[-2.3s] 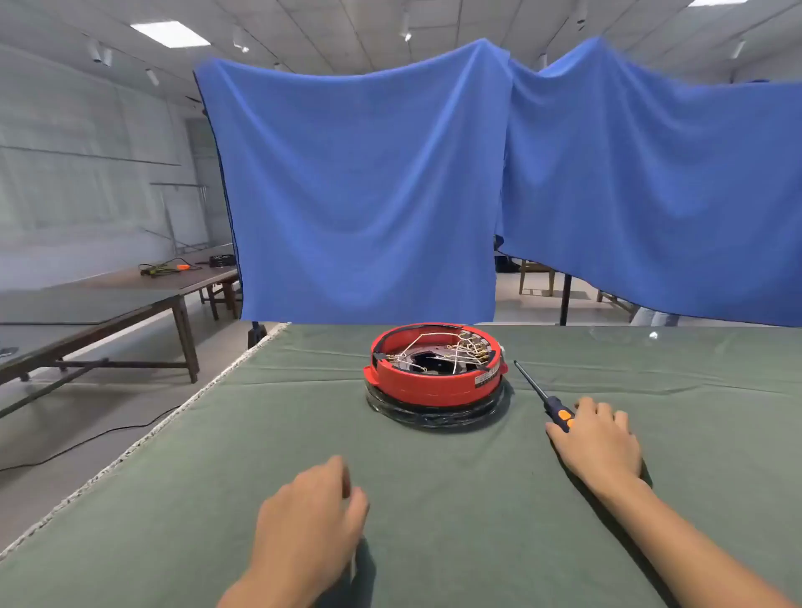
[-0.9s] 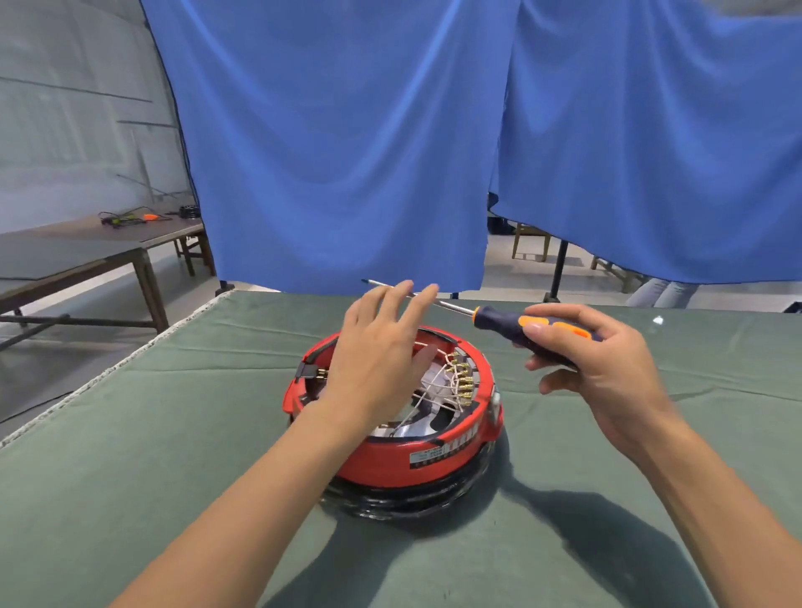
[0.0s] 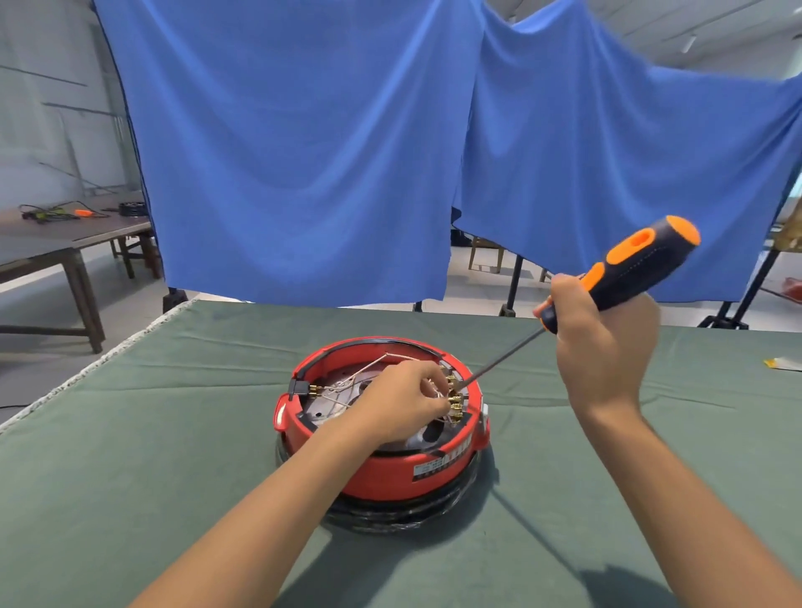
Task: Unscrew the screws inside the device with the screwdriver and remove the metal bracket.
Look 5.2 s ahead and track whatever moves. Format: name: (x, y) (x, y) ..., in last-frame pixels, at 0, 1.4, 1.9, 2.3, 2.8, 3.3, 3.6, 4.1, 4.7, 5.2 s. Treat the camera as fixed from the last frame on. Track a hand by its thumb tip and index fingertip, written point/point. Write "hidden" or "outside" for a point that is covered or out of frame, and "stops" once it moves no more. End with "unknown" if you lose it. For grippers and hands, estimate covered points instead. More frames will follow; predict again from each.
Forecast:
black and orange screwdriver: (614, 278) (475, 213) (571, 229) (443, 223) (530, 219) (576, 231) (460, 219) (571, 229) (493, 214) (580, 233)
left hand: (448, 401)/(452, 395) (452, 398)/(453, 410) (450, 400)/(451, 409) (450, 399)/(452, 410) (450, 400)/(451, 409) (448, 401)/(451, 410) (449, 400)/(451, 410) (447, 403)/(450, 409) (453, 399)/(454, 413) (446, 403)/(442, 411)
right hand: (559, 280)/(552, 312) (458, 238)/(487, 253) (531, 249)/(546, 275) (433, 250)/(458, 260) (494, 245)/(522, 266) (529, 252)/(556, 277) (444, 244)/(474, 258) (525, 252)/(554, 271) (468, 242)/(503, 253) (533, 254)/(558, 271)

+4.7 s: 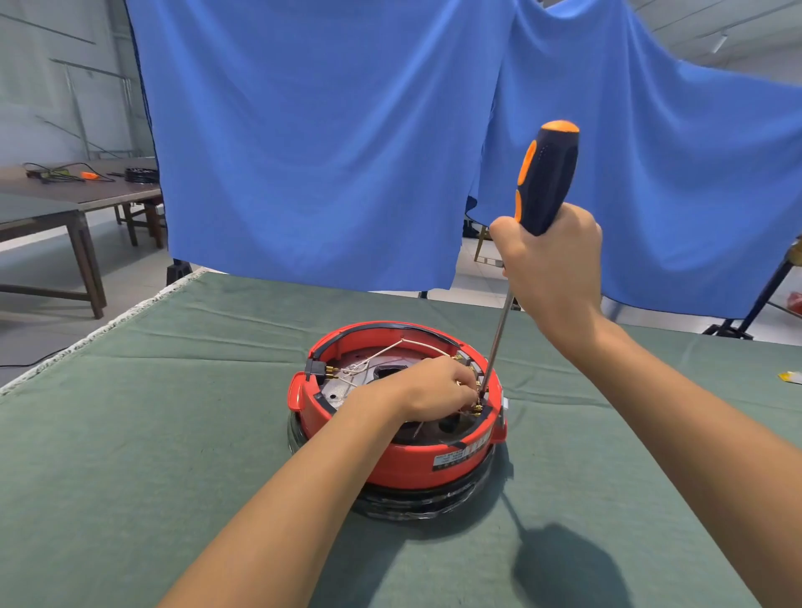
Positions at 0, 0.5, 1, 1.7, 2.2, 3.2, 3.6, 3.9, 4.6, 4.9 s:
black and orange screwdriver: (541, 198) (631, 225) (709, 288) (671, 261) (655, 240) (603, 212) (603, 208) (574, 205) (645, 226) (676, 264)
left hand: (470, 389)/(471, 404) (463, 393)/(460, 401) (465, 386)/(475, 394) (445, 372)/(472, 384) (477, 379)/(472, 389) (466, 383)/(473, 397) (468, 381)/(486, 396) (470, 379)/(483, 397) (466, 379)/(470, 393) (466, 380)/(470, 393)
right hand: (510, 227)/(548, 240) (576, 244)/(603, 264) (651, 275)/(631, 297) (608, 264)/(604, 294) (594, 249)/(600, 280) (552, 232)/(588, 252) (554, 229)/(587, 252) (530, 228)/(562, 250) (595, 240)/(609, 263) (623, 265)/(626, 285)

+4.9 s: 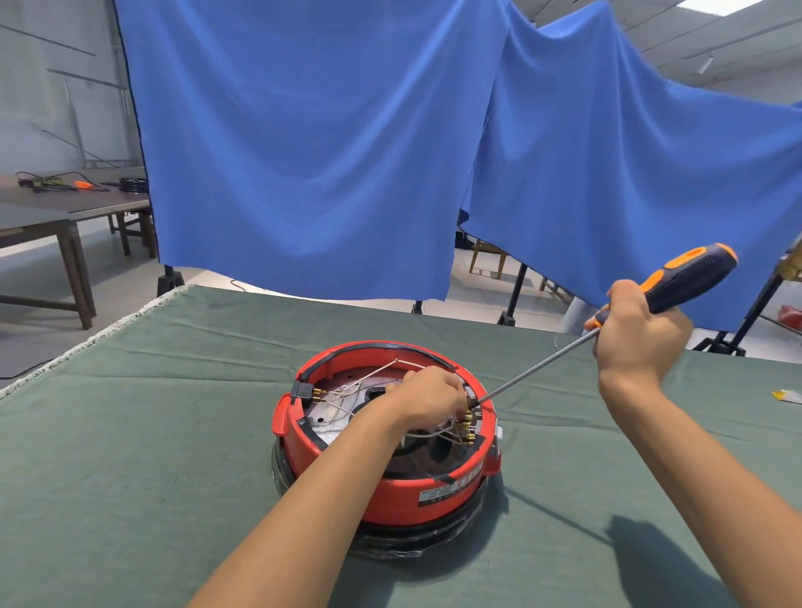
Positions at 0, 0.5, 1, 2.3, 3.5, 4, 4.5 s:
black and orange screwdriver: (668, 287) (616, 236) (554, 227) (609, 235) (636, 255) (618, 244) (588, 228)
left hand: (456, 402)/(460, 417) (464, 402)/(459, 422) (461, 397)/(452, 416) (461, 396)/(458, 411) (464, 387)/(448, 408) (446, 379)/(451, 378) (449, 388)/(457, 387)
right hand: (615, 287)/(617, 308) (561, 255)/(591, 279) (515, 252)/(548, 270) (560, 253)/(588, 277) (580, 265)/(605, 295) (562, 256)/(592, 284) (540, 241)/(564, 271)

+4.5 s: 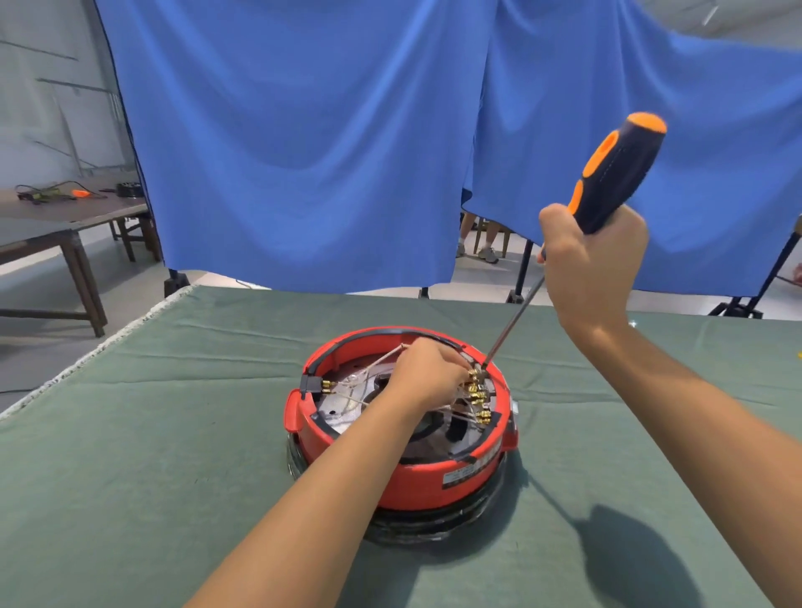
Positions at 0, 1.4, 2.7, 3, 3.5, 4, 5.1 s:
black and orange screwdriver: (603, 193) (564, 188) (574, 188) (616, 198) (651, 215) (588, 192) (646, 217)
right hand: (552, 211)/(579, 241) (516, 216)/(542, 239) (528, 209)/(559, 231) (567, 218)/(592, 236) (595, 228)/(613, 248) (540, 213)/(571, 235) (590, 235)/(606, 252)

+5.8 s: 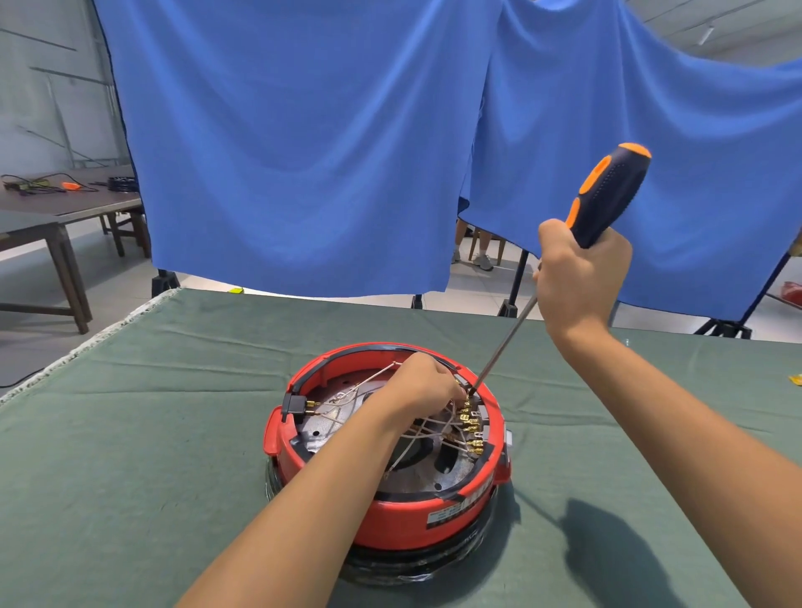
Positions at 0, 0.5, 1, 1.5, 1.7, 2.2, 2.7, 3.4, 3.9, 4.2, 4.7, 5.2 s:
black and orange screwdriver: (597, 213) (623, 232) (620, 223) (627, 227) (631, 230) (634, 225) (602, 228) (580, 215) (612, 228) (561, 214) (620, 240) (551, 209)
left hand: (458, 387)/(464, 402) (455, 390)/(461, 403) (445, 376)/(454, 379) (468, 387)/(467, 400) (457, 392)/(461, 405) (448, 377)/(457, 385) (450, 378)/(454, 386) (444, 379)/(453, 389) (448, 377)/(455, 387) (451, 378)/(455, 388) (448, 381)/(457, 391) (448, 384)/(460, 389)
right hand: (544, 235)/(572, 256) (573, 245)/(594, 267) (567, 236)/(593, 260) (568, 240)/(597, 266) (575, 242)/(603, 268) (575, 238)/(603, 265) (548, 239)/(565, 268) (530, 232)/(550, 256) (559, 241)/(582, 262) (515, 233)/(546, 253) (574, 247)/(585, 269) (510, 232)/(543, 250)

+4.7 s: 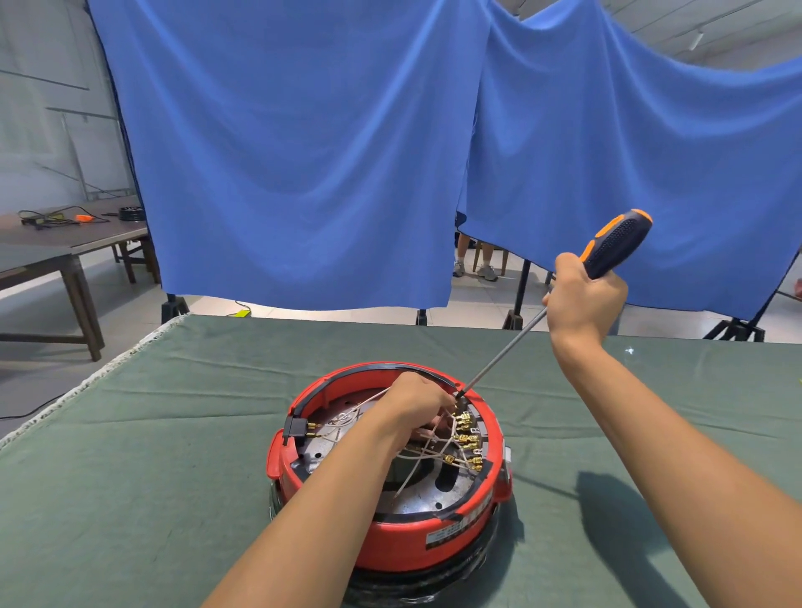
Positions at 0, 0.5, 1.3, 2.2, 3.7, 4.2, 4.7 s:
black and orange screwdriver: (605, 255) (533, 229) (591, 241) (573, 276) (577, 317) (607, 313) (602, 292)
left hand: (447, 398)/(457, 408) (447, 401)/(459, 406) (439, 394)/(446, 403) (448, 379)/(428, 403) (455, 391)/(440, 392) stops
right hand: (562, 262)/(574, 283) (496, 251)/(528, 268) (544, 255)/(556, 274) (526, 291)/(548, 315) (526, 306)/(529, 337) (560, 298)/(555, 335) (551, 289)/(551, 319)

